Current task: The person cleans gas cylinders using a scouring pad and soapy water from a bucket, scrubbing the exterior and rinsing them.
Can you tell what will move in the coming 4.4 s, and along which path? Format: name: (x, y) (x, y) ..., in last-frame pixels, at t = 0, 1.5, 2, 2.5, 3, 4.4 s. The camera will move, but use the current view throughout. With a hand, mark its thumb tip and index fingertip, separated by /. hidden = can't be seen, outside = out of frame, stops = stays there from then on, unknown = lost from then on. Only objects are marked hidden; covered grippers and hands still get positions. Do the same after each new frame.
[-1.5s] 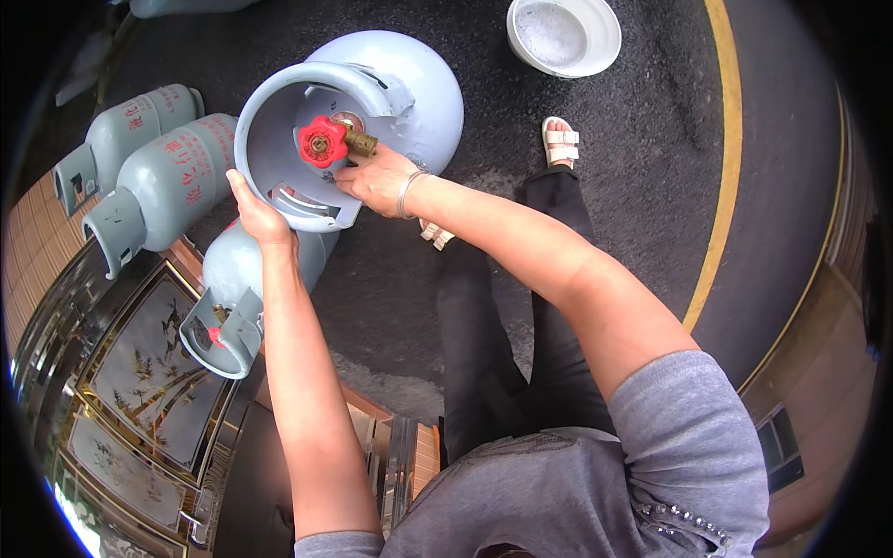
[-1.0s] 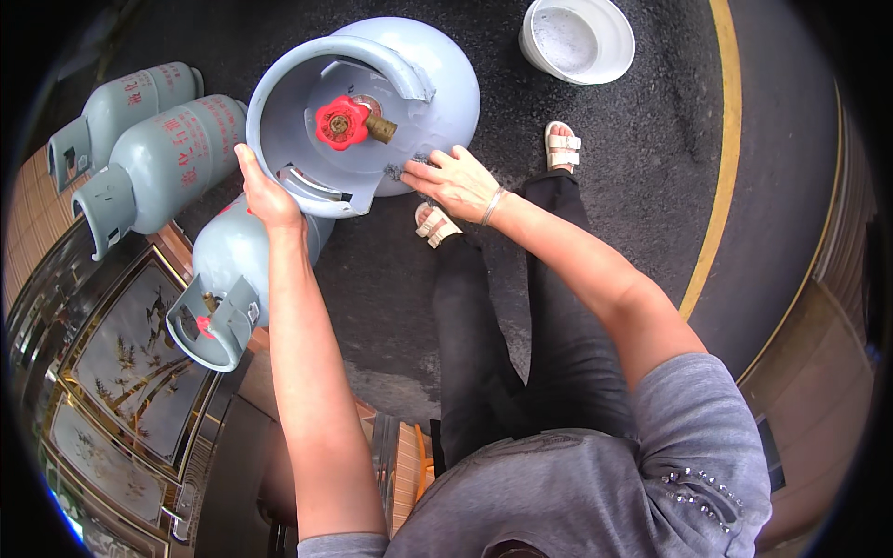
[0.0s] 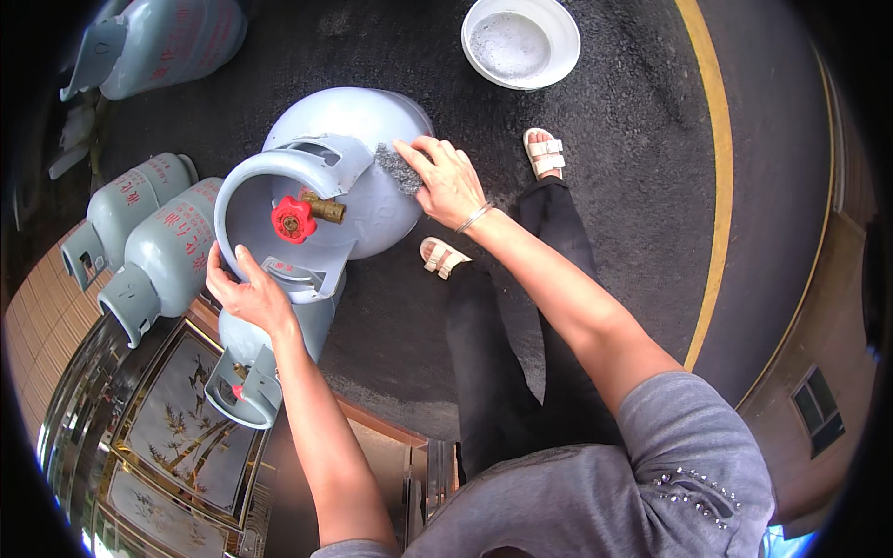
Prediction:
pale blue-grey gas cylinder with red valve: (339, 174) (360, 148) (358, 151) (358, 151) (366, 172) (359, 234)
steel wool scouring pad: (398, 167) (319, 161) (321, 188) (360, 155) (310, 213) (321, 191)
left hand: (234, 247)/(219, 247) (250, 151)/(272, 159) (245, 156)/(264, 164) (254, 148)/(270, 157) (308, 224)/(315, 224) (333, 334)/(313, 339)
right hand: (425, 182)/(398, 150) (337, 174)/(339, 152) (334, 203)/(336, 174) (373, 169)/(375, 147) (316, 213)/(308, 200) (323, 202)/(317, 194)

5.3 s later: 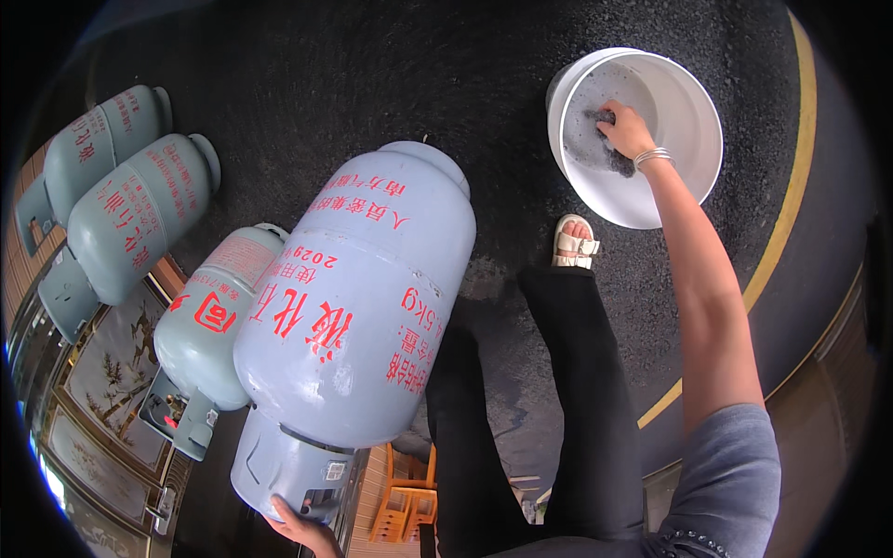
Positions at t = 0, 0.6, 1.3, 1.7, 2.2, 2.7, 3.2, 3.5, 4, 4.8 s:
pale blue-grey gas cylinder with red valve: (356, 307) (351, 316) (371, 320) (378, 316) (349, 307) (331, 293) (328, 291) (323, 293) (302, 300) (299, 303)
steel wool scouring pad: (608, 134) (455, 244) (297, 334) (290, 365) (315, 324) (318, 195) (343, 138) (427, 199) (291, 268) (216, 369)
left hand: (270, 498)/(262, 488) (282, 503)/(273, 493) (322, 512)/(310, 505) (350, 513)/(327, 510) (267, 493)/(271, 483) (235, 478)/(247, 468) (225, 479)/(238, 469) (223, 478)/(236, 471) (212, 461)/(224, 450) (216, 466)/(224, 471)
right hand: (604, 119)/(597, 105) (463, 250)/(442, 210) (307, 360)/(293, 339) (297, 318)/(292, 300) (318, 344)/(300, 319) (316, 212)/(314, 192) (338, 137)/(343, 129) (429, 188)/(417, 186) (294, 295)/(283, 265) (234, 391)/(222, 376)

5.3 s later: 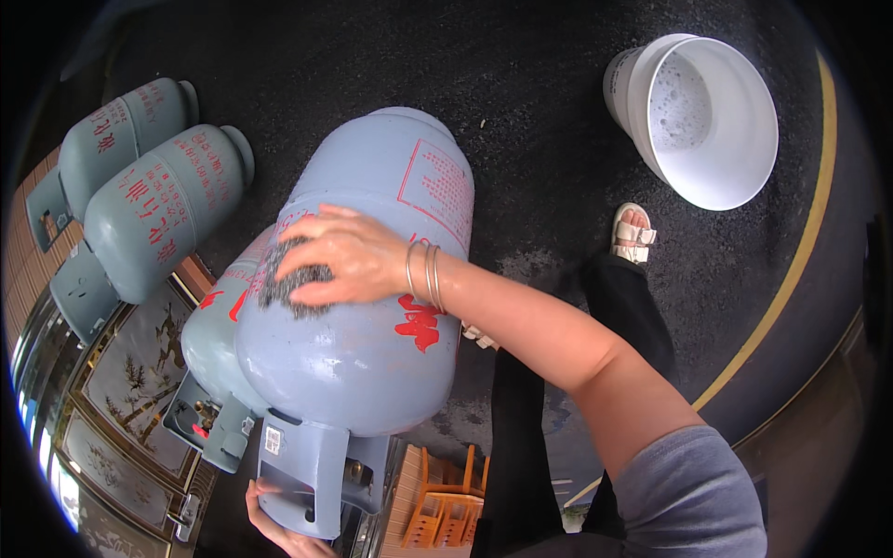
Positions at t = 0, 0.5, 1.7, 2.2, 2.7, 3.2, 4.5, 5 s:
pale blue-grey gas cylinder with red valve: (360, 279) (351, 275) (329, 276) (319, 262) (318, 254) (313, 296) (335, 157) (318, 189)
steel wool scouring pad: (293, 276) (388, 193) (398, 236) (419, 173) (353, 159) (335, 213) (440, 73) (460, 91)
left hand: (257, 482)/(261, 483) (234, 476)/(235, 470) (217, 467)/(216, 463) (193, 458)/(193, 452) (150, 396)/(155, 391) (237, 539)/(184, 464) (163, 385)/(177, 390) (194, 416)/(212, 425)
right hand: (307, 289)/(294, 265) (389, 216)/(380, 189) (403, 250)/(395, 224) (413, 185)/(415, 164) (345, 192)/(346, 160) (331, 250)/(331, 188) (437, 81)/(440, 62) (456, 98)/(462, 83)

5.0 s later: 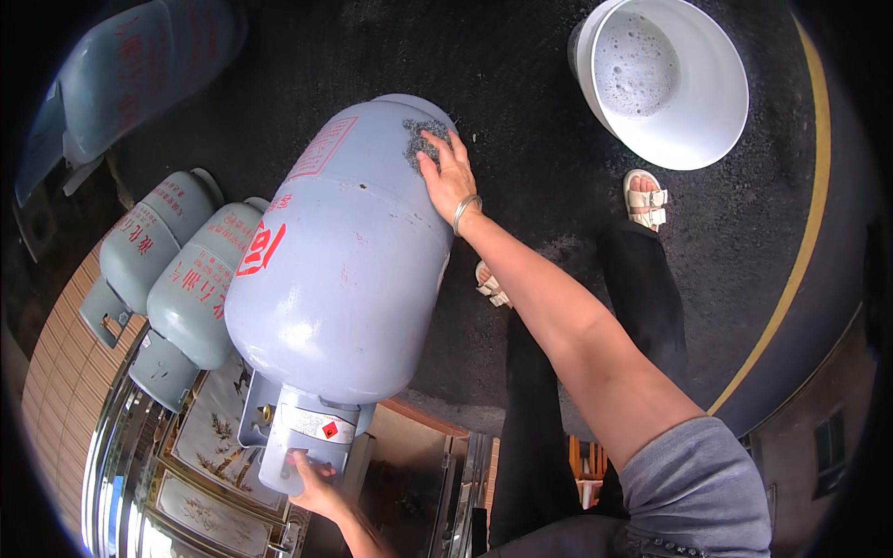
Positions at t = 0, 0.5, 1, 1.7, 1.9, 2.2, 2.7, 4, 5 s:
pale blue-grey gas cylinder with red valve: (343, 258) (351, 273) (365, 278) (363, 276) (376, 288) (371, 286) (370, 289) (324, 266) (328, 259)
steel wool scouring pad: (424, 144) (375, 191) (309, 289) (327, 129) (423, 138) (329, 128) (330, 121) (416, 187) (518, 128)
left hand: (290, 452)/(305, 456) (313, 467)/(326, 475) (329, 472)/(339, 478) (329, 460)/(334, 462) (339, 471)/(344, 473) (338, 463)/(342, 465) (335, 470)/(337, 470) (268, 457)/(283, 460) (259, 460)/(275, 463)
right hand: (423, 152)/(424, 135) (369, 214)/(369, 185) (310, 317)/(300, 292) (334, 122)/(340, 116) (424, 147)/(413, 138) (342, 126)/(342, 122) (339, 123)/(342, 115) (437, 184)/(423, 161) (545, 140)/(525, 118)

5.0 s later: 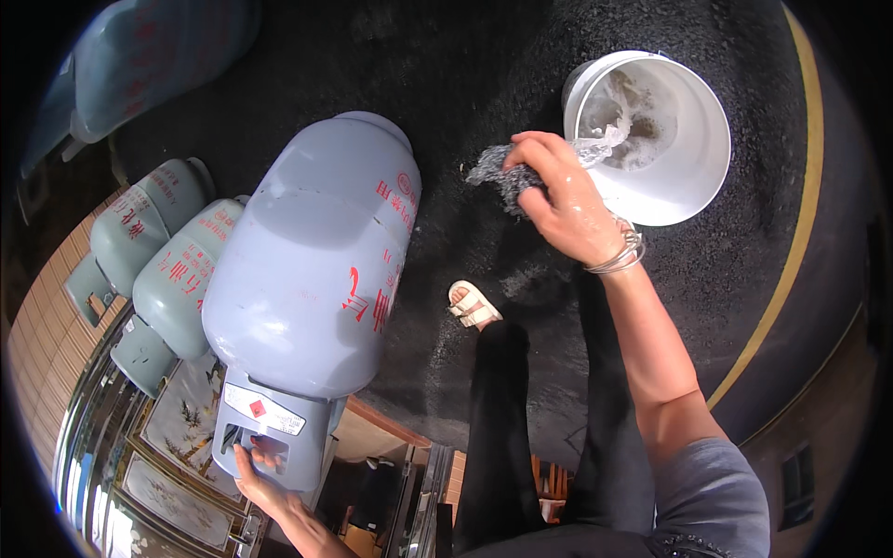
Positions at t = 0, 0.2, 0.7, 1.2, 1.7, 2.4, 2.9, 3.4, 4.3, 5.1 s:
pale blue-grey gas cylinder with red valve: (314, 265) (311, 265) (311, 272) (316, 276) (321, 279) (285, 293) (271, 296) (252, 291) (255, 266) (265, 259)
steel wool scouring pad: (505, 174) (317, 338) (348, 280) (326, 209) (240, 236) (278, 363) (266, 339) (287, 335) (202, 387) (216, 314)
left hand: (232, 446)/(247, 450) (229, 447)/(243, 452) (238, 454)/(238, 447) (259, 456)/(256, 450) (246, 443)/(256, 441) (216, 419)/(222, 417) (188, 395)/(206, 393) (138, 347)/(162, 351) (128, 320)/(148, 314) (156, 350)/(166, 350)
right hand: (529, 188)/(514, 166) (326, 341)/(319, 316) (354, 275)/(348, 252) (336, 221)/(329, 200) (249, 280)/(244, 258) (294, 365)/(268, 366) (290, 351)/(254, 342) (307, 336)/(276, 332) (215, 394)/(190, 374) (246, 330)/(218, 315)

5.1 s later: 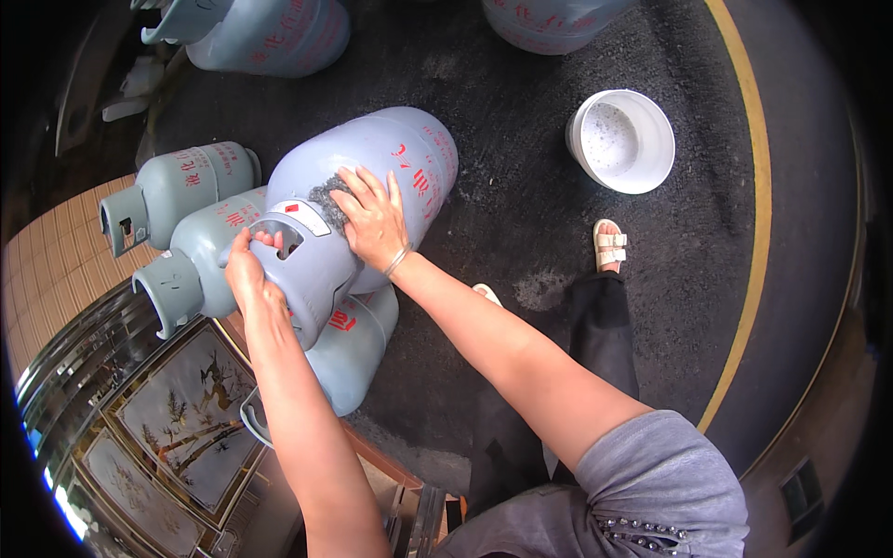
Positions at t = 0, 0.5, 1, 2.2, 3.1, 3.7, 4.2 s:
pale blue-grey gas cylinder with red valve: (356, 198) (341, 221) (334, 214) (401, 96) stops
steel wool scouring pad: (332, 201) (347, 229) (396, 230) (622, 177) (607, 156) (637, 144) (690, 116)
left hand: (242, 228)/(253, 231) (242, 298)/(247, 302) (221, 283)/(229, 279) outside outside outside outside
right hand: (349, 224)/(336, 200) (357, 229)/(350, 204) (395, 206)/(399, 195) (626, 162)/(626, 162) (617, 153)/(622, 151) (650, 146)/(650, 141) (702, 118)/(680, 105)

